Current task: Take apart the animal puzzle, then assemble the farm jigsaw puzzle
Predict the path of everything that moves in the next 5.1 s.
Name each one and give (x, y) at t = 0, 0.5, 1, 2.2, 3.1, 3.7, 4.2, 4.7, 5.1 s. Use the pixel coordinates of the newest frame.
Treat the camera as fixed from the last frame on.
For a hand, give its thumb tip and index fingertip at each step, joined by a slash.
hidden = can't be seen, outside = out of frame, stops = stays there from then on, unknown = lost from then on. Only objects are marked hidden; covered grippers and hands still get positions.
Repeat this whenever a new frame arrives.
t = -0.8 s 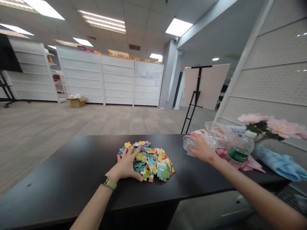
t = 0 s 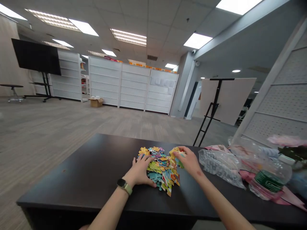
pile of colorful jigsaw pieces: (160, 168) (157, 171) (163, 170) (163, 171) (167, 170) (169, 169) (178, 168) (173, 169) (177, 171)
left hand: (155, 187)/(156, 158) (145, 174)/(152, 162) (159, 169)/(165, 162) (157, 180)/(154, 160) (159, 160)/(157, 150) (167, 200)/(165, 168) (175, 174)/(182, 162) (166, 163)/(163, 153) (172, 193)/(170, 159)
right hand: (175, 151)/(175, 149) (164, 156)/(161, 150) (164, 185)/(169, 161) (170, 193)/(168, 171) (177, 181)/(179, 170) (170, 199)/(168, 170) (191, 179)/(187, 162) (184, 174)/(179, 163) (192, 172)/(187, 160)

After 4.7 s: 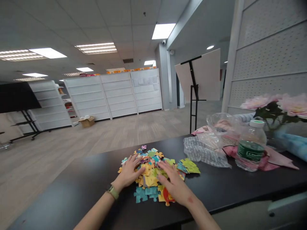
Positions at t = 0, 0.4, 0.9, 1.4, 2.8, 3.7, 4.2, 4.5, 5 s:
left hand: (144, 168)/(142, 157) (151, 202)/(145, 162) (151, 195)/(151, 175) (163, 183)/(164, 174) (145, 163)/(143, 165) (154, 181)/(161, 181) (145, 168)/(147, 164) (140, 200)/(140, 177) (136, 181)/(141, 178)
right hand: (159, 175)/(157, 163) (170, 169)/(165, 156) (193, 163)/(190, 156) (175, 171)/(165, 161) (175, 168)/(176, 164) (169, 185)/(161, 177) (180, 166)/(180, 164) (179, 164)/(181, 164) (167, 181)/(165, 180)

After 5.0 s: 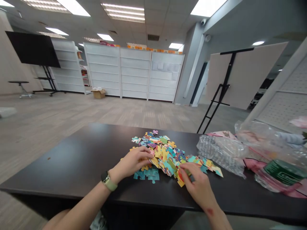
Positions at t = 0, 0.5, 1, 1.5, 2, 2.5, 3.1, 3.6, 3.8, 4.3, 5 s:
pile of colorful jigsaw pieces: (162, 157) (164, 158) (168, 157) (169, 159) (166, 157) (164, 157) (165, 157) (165, 157) (163, 154) (164, 155) (166, 158)
left hand: (152, 161)/(156, 159) (151, 160)/(156, 165) (167, 163)/(174, 158) (167, 160)/(173, 157) (153, 166)/(163, 154) (145, 158)/(151, 156) (169, 159)/(168, 161) unknown
right hand: (182, 170)/(179, 169) (167, 177)/(164, 162) (175, 170)/(172, 172) (184, 161)/(186, 154) (171, 180)/(168, 167) (174, 172)/(172, 162) (183, 163)/(182, 160) (178, 174)/(175, 160) (179, 176)/(167, 166) (176, 173)/(170, 161) (152, 189)/(148, 175)

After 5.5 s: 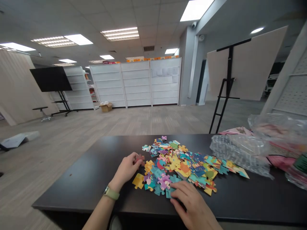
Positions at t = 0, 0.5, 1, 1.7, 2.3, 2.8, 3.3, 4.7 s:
left hand: (142, 160)/(141, 159) (151, 179)/(152, 164) (153, 165)/(157, 161) (149, 189)/(153, 168) (144, 184)/(150, 165) (149, 184)/(154, 168) (138, 185)/(139, 172) (150, 157)/(148, 153)
right hand: (175, 197)/(171, 200) (183, 185)/(177, 181) (192, 169)/(189, 165) (190, 180)/(185, 173) (181, 200)/(174, 191) (181, 201)/(174, 192) (180, 200)/(174, 191) (183, 203)/(176, 195)

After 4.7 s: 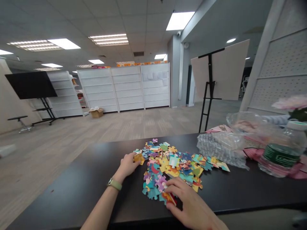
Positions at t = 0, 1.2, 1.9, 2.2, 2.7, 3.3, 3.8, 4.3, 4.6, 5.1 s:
left hand: (141, 161)/(139, 157) (152, 192)/(155, 175) (150, 176)/(155, 175) (142, 176)/(144, 172) (160, 215)/(162, 187) outside/(174, 207) (147, 169)/(148, 164) (165, 183)/(170, 177) (160, 178)/(166, 172) (179, 194)/(183, 182)
right hand: (172, 203)/(165, 196) (169, 198)/(162, 186) (160, 215)/(152, 195) (167, 209)/(159, 191) (177, 187)/(170, 187) (182, 224)/(171, 209) (171, 186)/(173, 193) (189, 177)/(185, 174) (189, 180)/(188, 177) (187, 181)/(185, 174)

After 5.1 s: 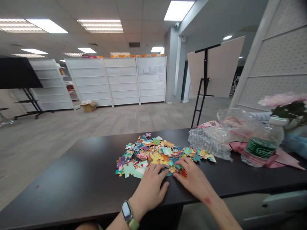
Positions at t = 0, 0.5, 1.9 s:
left hand: (168, 184)/(172, 173) (175, 208)/(171, 188) (145, 178)/(139, 169)
right hand: (176, 172)/(174, 165) (180, 162)/(180, 161) (181, 165)/(181, 154)

